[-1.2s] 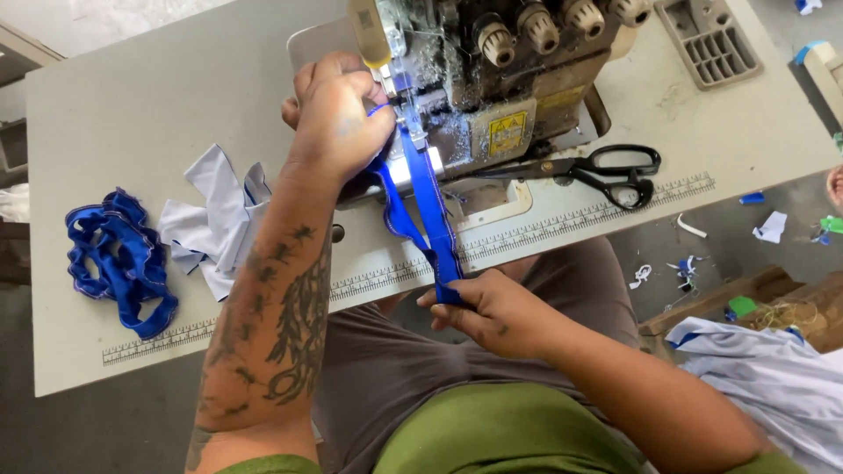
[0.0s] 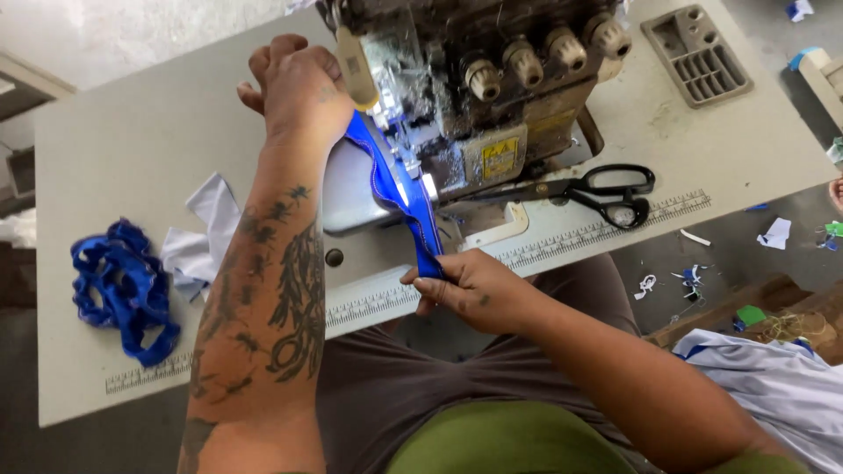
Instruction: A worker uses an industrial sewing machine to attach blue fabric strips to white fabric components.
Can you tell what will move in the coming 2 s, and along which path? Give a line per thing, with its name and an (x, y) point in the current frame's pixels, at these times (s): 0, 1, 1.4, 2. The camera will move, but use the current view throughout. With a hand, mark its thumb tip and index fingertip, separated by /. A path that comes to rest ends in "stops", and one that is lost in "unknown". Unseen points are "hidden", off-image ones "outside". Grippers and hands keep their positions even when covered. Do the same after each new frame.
blue fabric loop: (399, 182) (371, 190) (326, 182) (361, 165)
left hand: (323, 100)/(347, 85) (352, 85)/(317, 77) (282, 122)/(279, 104) (374, 191)/(336, 142)
right hand: (417, 289)/(412, 306) (391, 266)/(384, 281) (330, 327)/(314, 259) (609, 222)/(601, 208)

